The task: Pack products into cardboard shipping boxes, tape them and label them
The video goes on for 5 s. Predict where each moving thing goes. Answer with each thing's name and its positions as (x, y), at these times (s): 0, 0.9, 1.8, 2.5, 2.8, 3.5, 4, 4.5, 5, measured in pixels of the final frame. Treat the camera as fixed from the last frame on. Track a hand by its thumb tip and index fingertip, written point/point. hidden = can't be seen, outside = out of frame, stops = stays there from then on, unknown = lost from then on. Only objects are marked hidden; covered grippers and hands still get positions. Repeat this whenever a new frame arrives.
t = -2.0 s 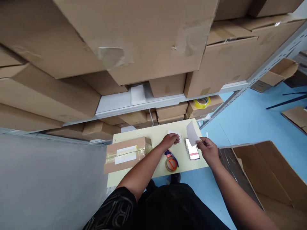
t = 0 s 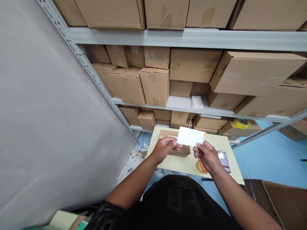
white shipping label: (191, 137) (189, 138) (188, 141) (189, 143) (189, 145) (189, 145) (188, 144) (196, 135) (192, 132)
left hand: (178, 141)/(178, 143) (178, 129)/(177, 132) (177, 130)/(177, 135) (179, 134)/(179, 137) (180, 136)/(179, 138) (179, 136)/(179, 139) (178, 137)/(179, 141) (184, 137)/(182, 140) (182, 136)/(182, 139)
right hand: (196, 143)/(196, 144) (195, 143)/(196, 144) (194, 144)/(195, 145) (195, 147)/(195, 149) (195, 148)/(195, 149) (194, 149)/(195, 150) (194, 148)/(194, 149) (189, 139)/(188, 138) (187, 136)/(184, 137)

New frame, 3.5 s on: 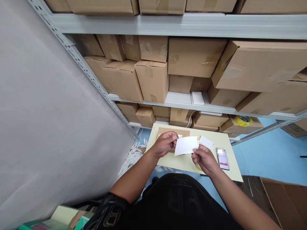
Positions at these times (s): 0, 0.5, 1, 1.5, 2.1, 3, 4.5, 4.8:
white shipping label: (187, 146) (186, 144) (194, 135) (191, 132) (192, 132) (191, 135) (193, 133) (183, 135)
right hand: (193, 149)/(193, 150) (192, 148)/(192, 149) (187, 139)/(187, 138) (185, 136)/(182, 137) (184, 137)/(182, 139) (183, 140)/(181, 141) (184, 140)/(185, 141) (179, 140)/(179, 139)

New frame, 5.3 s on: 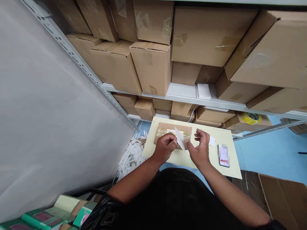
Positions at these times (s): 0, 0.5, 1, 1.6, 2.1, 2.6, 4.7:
white shipping label: (180, 139) (178, 148) (174, 142) (171, 136) (169, 137) (171, 137) (172, 136)
left hand: (177, 142)/(176, 144) (176, 145)/(176, 147) (150, 148)/(150, 148) (121, 152)/(120, 154) (121, 147)/(119, 148) (135, 140)/(133, 144) unknown
right hand: (186, 141)/(193, 131) (179, 144)/(178, 148) (181, 137)/(181, 141) (175, 136)/(177, 137) (177, 143)/(180, 141) (182, 142)/(184, 141) (188, 141)/(187, 139)

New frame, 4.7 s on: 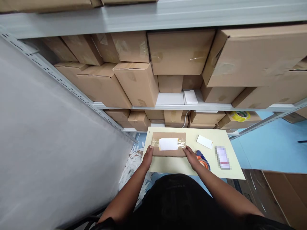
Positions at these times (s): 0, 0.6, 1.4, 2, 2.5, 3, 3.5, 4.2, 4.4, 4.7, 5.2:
small taped cardboard shipping box: (168, 144) (169, 132) (254, 163) (306, 193) (290, 206) stops
white shipping label: (168, 144) (178, 133) (306, 189) outside outside hidden hidden hidden hidden hidden hidden
right hand: (184, 148)/(183, 146) (206, 140)/(200, 135) outside outside outside outside outside/(297, 187) (190, 204)/(188, 199) (162, 206)/(163, 202) (121, 224)/(126, 218) outside

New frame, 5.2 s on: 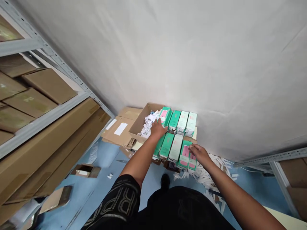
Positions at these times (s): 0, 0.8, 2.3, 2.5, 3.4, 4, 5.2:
green and pink product box: (165, 116) (187, 122) outside outside outside outside outside
left hand: (167, 127)/(161, 118) (176, 126)/(180, 126) outside outside outside outside outside
right hand: (190, 145)/(188, 148) (199, 134)/(196, 132) outside outside outside outside unknown

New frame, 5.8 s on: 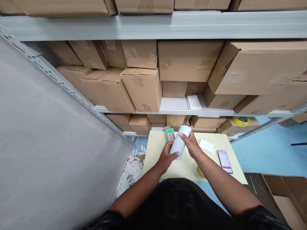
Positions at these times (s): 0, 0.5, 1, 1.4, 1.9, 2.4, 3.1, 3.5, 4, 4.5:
pale blue tumbler: (180, 142) (180, 143) (180, 145) (179, 143) (179, 145) (180, 146) (182, 147) (193, 148) (205, 145) (203, 150)
left hand: (179, 153)/(175, 144) (178, 153)/(178, 146) (180, 153)/(180, 146) (181, 153)/(180, 143) (182, 156)/(180, 144) (183, 154)/(182, 145) (184, 160)/(180, 144) (195, 161)/(190, 145) (198, 149)/(196, 148) (185, 152)/(185, 154)
right hand: (181, 134)/(183, 131) (181, 137)/(181, 132) (180, 138)/(183, 132) (177, 140)/(184, 131) (178, 148)/(181, 134) (183, 132)/(181, 133) (189, 134)/(184, 135) (197, 141)/(195, 134) (207, 140)/(205, 137) (205, 145)/(205, 142)

